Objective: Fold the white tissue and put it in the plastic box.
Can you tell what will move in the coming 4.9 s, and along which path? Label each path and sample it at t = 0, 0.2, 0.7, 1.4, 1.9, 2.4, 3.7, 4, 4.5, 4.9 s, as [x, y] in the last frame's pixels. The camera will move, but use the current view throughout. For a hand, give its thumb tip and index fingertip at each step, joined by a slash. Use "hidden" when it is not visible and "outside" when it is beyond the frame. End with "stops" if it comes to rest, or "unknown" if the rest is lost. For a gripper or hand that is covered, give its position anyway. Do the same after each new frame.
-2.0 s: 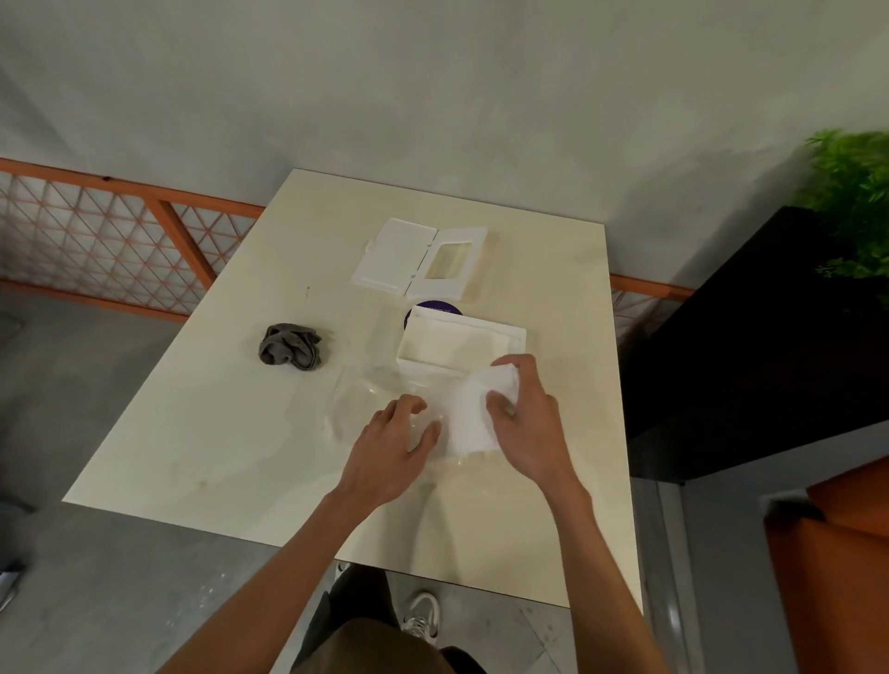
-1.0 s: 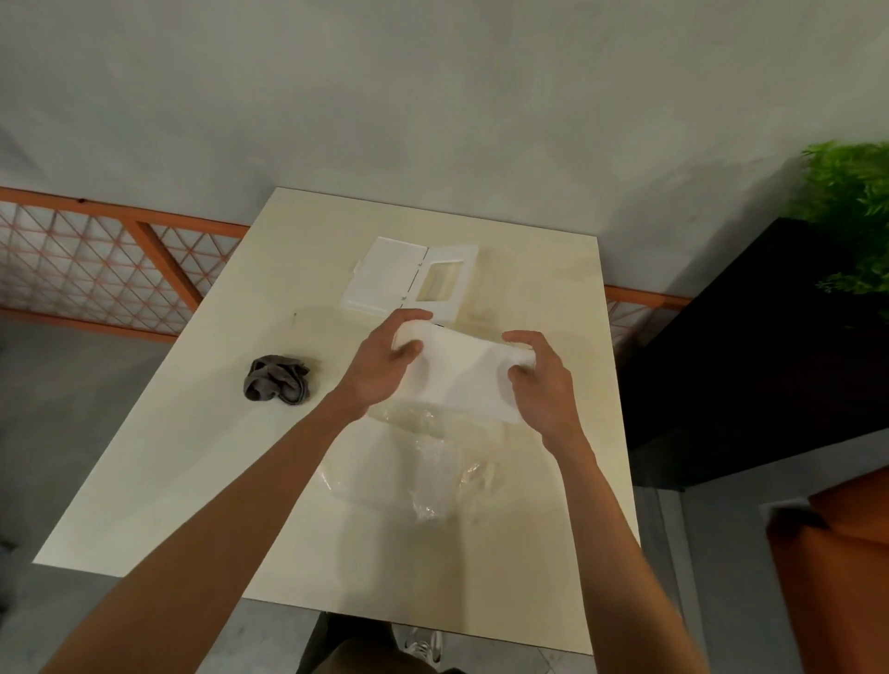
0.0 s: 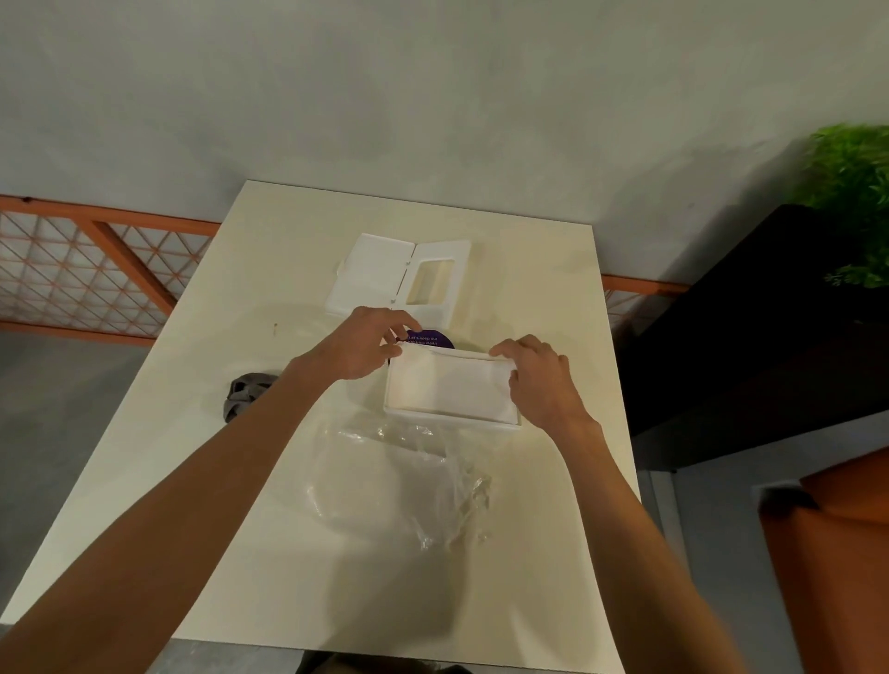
white tissue: [451, 384] [447, 382] [448, 383] [452, 384] [456, 423] stops
white tissue: hidden hidden hidden hidden hidden [440, 479] [487, 503] [518, 460] [486, 426] [471, 363]
left hand: [394, 352]/[414, 334] [390, 366]/[404, 344] [396, 374]/[414, 354] [386, 383]/[397, 367] [459, 458]/[433, 449] [432, 494]/[421, 511] [440, 509]/[421, 507] [436, 459]/[432, 443] [432, 419]/[440, 381] [409, 360]/[433, 324]
right hand: [526, 379]/[495, 355] [506, 385]/[493, 364] [503, 394]/[487, 374] [515, 400]/[499, 405] [505, 460]/[503, 453] [440, 487]/[445, 459] [528, 472]/[515, 441] [575, 431]/[582, 384] [540, 425]/[565, 373] [538, 378]/[525, 322]

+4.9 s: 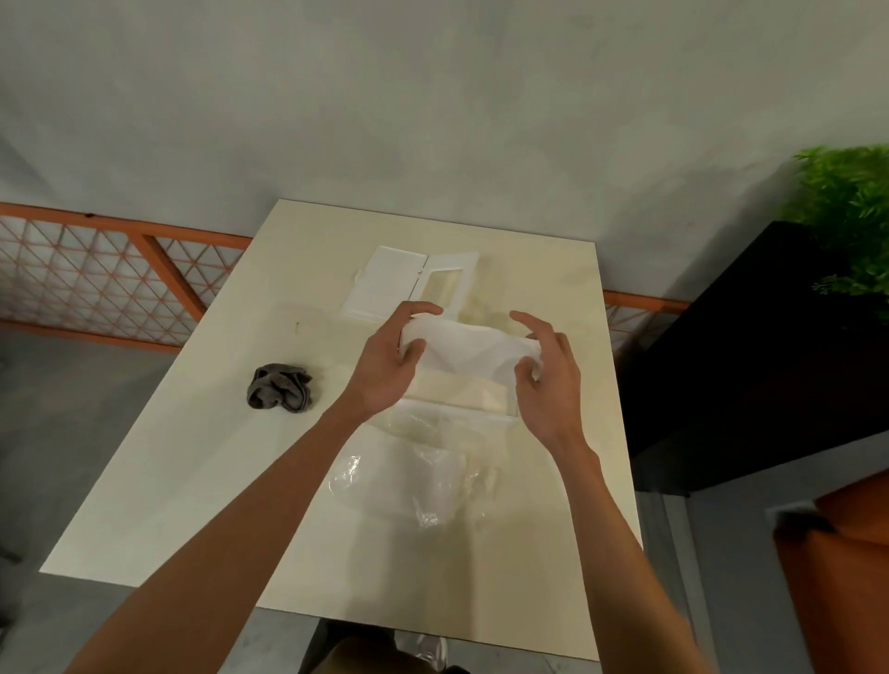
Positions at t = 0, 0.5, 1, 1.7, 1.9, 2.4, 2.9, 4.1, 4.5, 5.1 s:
white tissue: [469, 350] [464, 367] [459, 377] [452, 376] [449, 376] [447, 377] [448, 379] [456, 384] stops
left hand: [414, 347]/[436, 313] [410, 341]/[442, 318] [394, 355]/[438, 338] [404, 362]/[416, 336] [405, 379]/[417, 351] [418, 383]/[432, 362] [425, 398]/[443, 367] [408, 378]/[449, 354] [415, 386]/[444, 368] [470, 474]/[438, 457]
right hand: [531, 367]/[519, 314] [525, 360]/[503, 327] [513, 369]/[492, 348] [506, 378]/[497, 354] [486, 396]/[485, 366] [469, 378]/[458, 355] [459, 397]/[459, 361] [499, 387]/[470, 352] [497, 381]/[476, 360] [481, 477]/[470, 469]

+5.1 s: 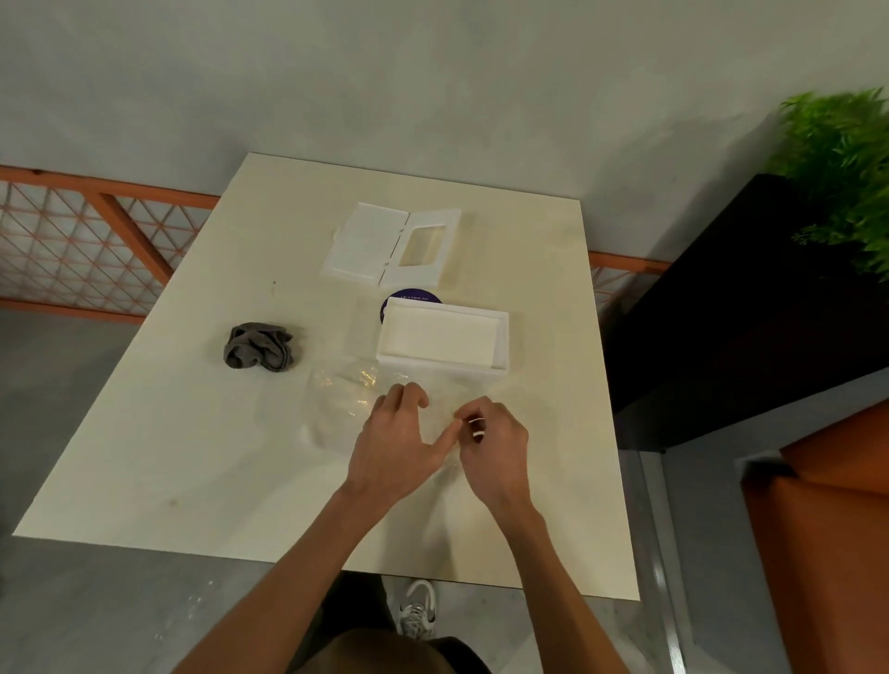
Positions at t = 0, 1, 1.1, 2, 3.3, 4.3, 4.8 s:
white tissue: hidden [426, 423] [425, 423] [439, 419] [467, 317] [459, 303] [446, 332]
left hand: [457, 425]/[424, 410] [418, 422]/[411, 424] [417, 422]/[409, 425] [416, 429]/[409, 423] [417, 298]/[430, 266] [410, 284]/[445, 260] [396, 307]/[419, 288]
right hand: [467, 429]/[456, 421] [436, 426]/[437, 406] [435, 425]/[440, 405] [459, 412]/[469, 401] [515, 311]/[537, 260] [516, 312]/[498, 270] [509, 323]/[488, 306]

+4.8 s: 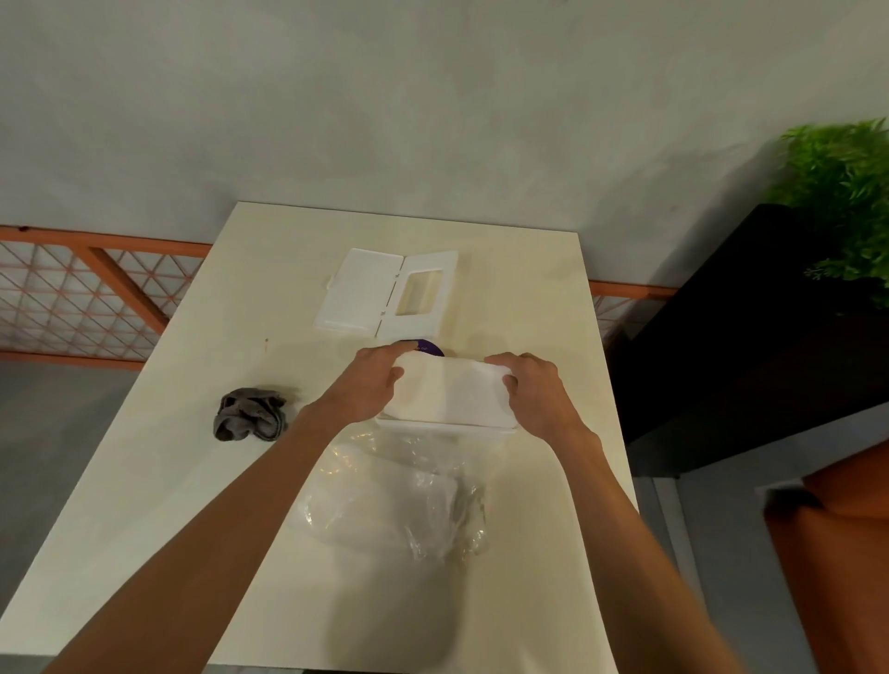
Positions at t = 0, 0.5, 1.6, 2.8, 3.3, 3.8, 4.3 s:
white tissue: hidden hidden hidden [414, 522] [414, 522] [425, 509] [453, 513]
left hand: [394, 366]/[418, 343] [392, 365]/[407, 356] [381, 401]/[400, 367] [427, 412]/[431, 392] [406, 494]/[406, 473] [405, 511]/[397, 472] [400, 509]/[396, 472]
right hand: [514, 376]/[491, 358] [512, 377]/[489, 349] [499, 410]/[480, 367] [488, 415]/[478, 394] [465, 497]/[452, 484] [426, 509]/[435, 471] [467, 501]/[459, 477]

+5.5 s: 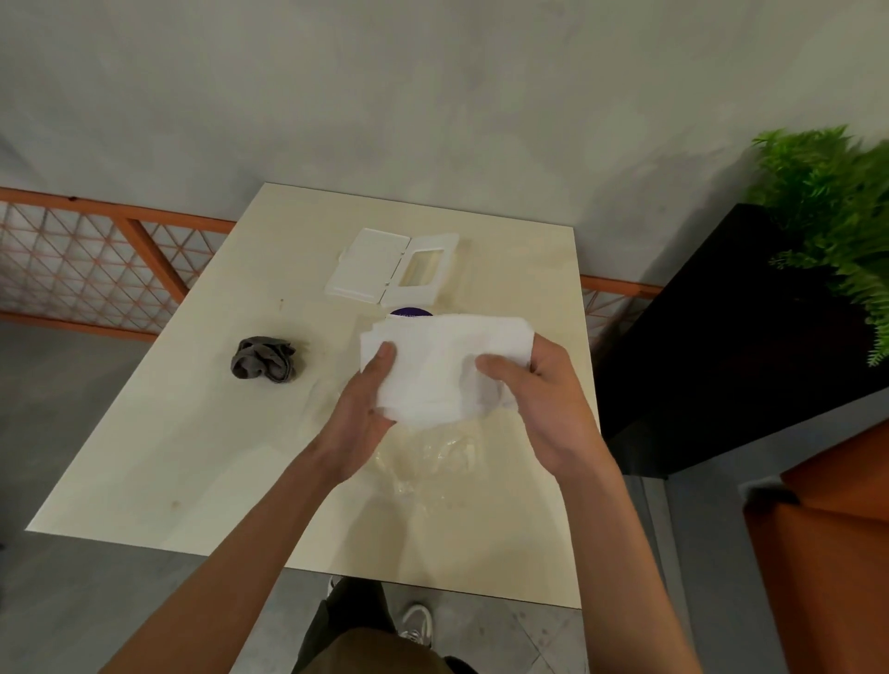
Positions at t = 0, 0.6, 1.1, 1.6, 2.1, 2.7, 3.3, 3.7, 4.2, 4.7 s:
white tissue: [444, 367] [431, 293] [426, 300] [421, 296] [421, 298] [427, 316] [426, 313] [427, 321] [420, 316] [424, 323]
left hand: [395, 351]/[426, 345] [392, 303]/[405, 272] [405, 314]/[420, 283] [400, 310]/[421, 290] [393, 307]/[406, 301] [376, 356]/[395, 345] [426, 340]/[433, 331] [414, 362]/[421, 332] [381, 349]/[400, 330] [417, 369]/[426, 338]
right hand: [488, 364]/[477, 338] [497, 325]/[477, 285] [479, 330]/[471, 291] [485, 316]/[474, 293] [499, 327]/[481, 314] [499, 370]/[479, 354] [456, 342]/[446, 329] [459, 379]/[445, 337] [489, 360]/[466, 329] [465, 361]/[446, 321]

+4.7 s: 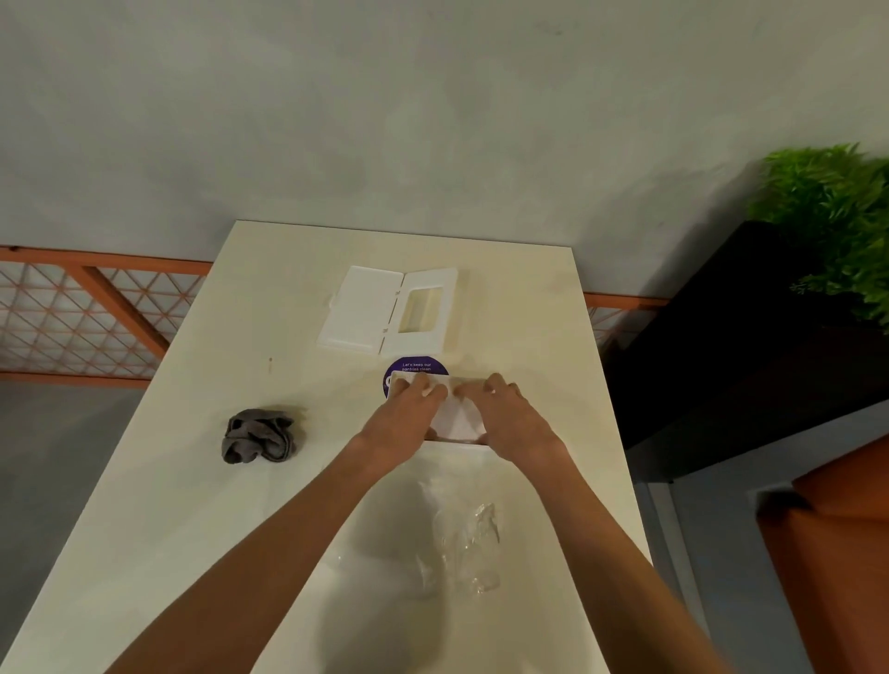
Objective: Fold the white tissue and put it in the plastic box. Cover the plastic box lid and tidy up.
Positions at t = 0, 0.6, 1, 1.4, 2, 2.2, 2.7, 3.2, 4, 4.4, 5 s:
white tissue: [453, 413] [454, 417] [425, 392] stops
white hinged plastic box lid: [392, 310] [392, 310] [392, 310] [386, 307] [377, 276] [361, 276] [366, 294] [429, 352] [453, 368] stops
left hand: [431, 431]/[438, 395] [420, 417]/[439, 395] [395, 377]/[402, 368] [355, 354]/[357, 346] [335, 319]/[345, 337] [336, 316]/[352, 320] [310, 311]/[328, 317] [384, 381]/[378, 368] [391, 380]/[391, 383] stops
right hand: [484, 420]/[459, 377] [490, 424]/[468, 390] [465, 353]/[467, 353] [437, 316]/[451, 332] [398, 337]/[414, 336] [372, 350]/[390, 351] [452, 340]/[459, 342] [488, 378]/[509, 371] [489, 402]/[520, 396] [490, 404]/[518, 401] [523, 378]/[518, 392]

